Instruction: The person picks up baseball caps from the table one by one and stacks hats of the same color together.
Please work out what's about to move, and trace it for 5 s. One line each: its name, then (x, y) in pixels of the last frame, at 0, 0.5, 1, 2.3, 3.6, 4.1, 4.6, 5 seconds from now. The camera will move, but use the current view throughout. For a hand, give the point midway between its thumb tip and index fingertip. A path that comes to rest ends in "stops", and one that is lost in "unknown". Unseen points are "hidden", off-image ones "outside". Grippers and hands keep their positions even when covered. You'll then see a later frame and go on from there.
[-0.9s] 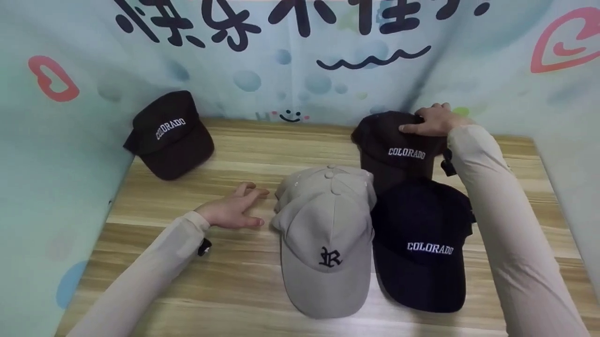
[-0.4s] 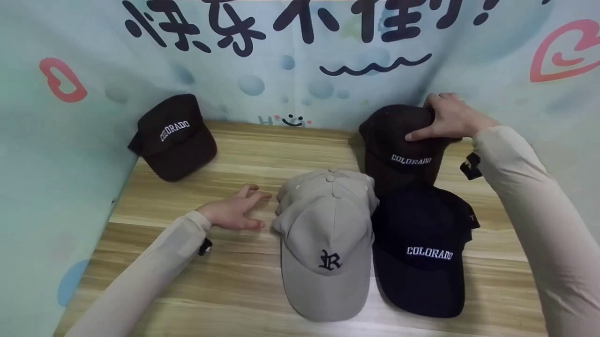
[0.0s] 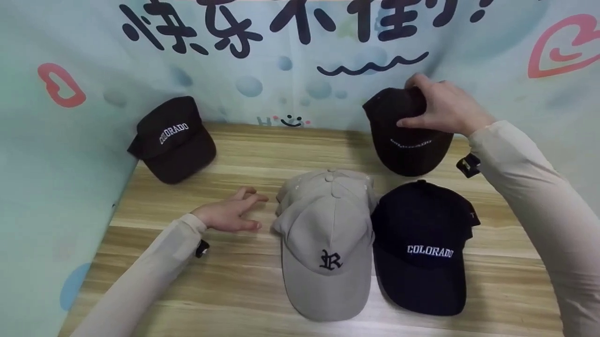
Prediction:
brown Colorado baseball cap: (409, 132) (375, 128) (304, 125) (233, 253) (228, 249) stops
brown Colorado baseball cap: (173, 140) (173, 140) (173, 140) (173, 140) (183, 140) (184, 162) (186, 172) (182, 168)
left hand: (263, 205) (253, 199) (221, 187) (186, 175) (169, 116) (170, 120) (162, 128) (155, 126)
right hand: (401, 100) (375, 83) (292, 80) (204, 198) (312, 173) (376, 171) (384, 183) (388, 183)

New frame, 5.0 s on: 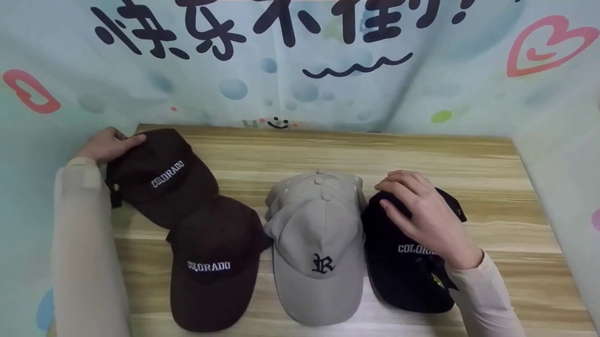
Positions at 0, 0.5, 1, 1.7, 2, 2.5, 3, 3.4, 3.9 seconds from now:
brown Colorado baseball cap: (164, 176) (171, 173) (168, 162) (146, 119) (167, 172) (191, 272) (207, 279) (210, 271) (212, 265)
left hand: (134, 133) (159, 135) (165, 123) (132, 71) (164, 123) (215, 243) (227, 233) (234, 213) (230, 227)
right hand: (377, 188) (378, 190) (381, 191) (390, 191) (391, 191) (388, 192) (384, 194) stops

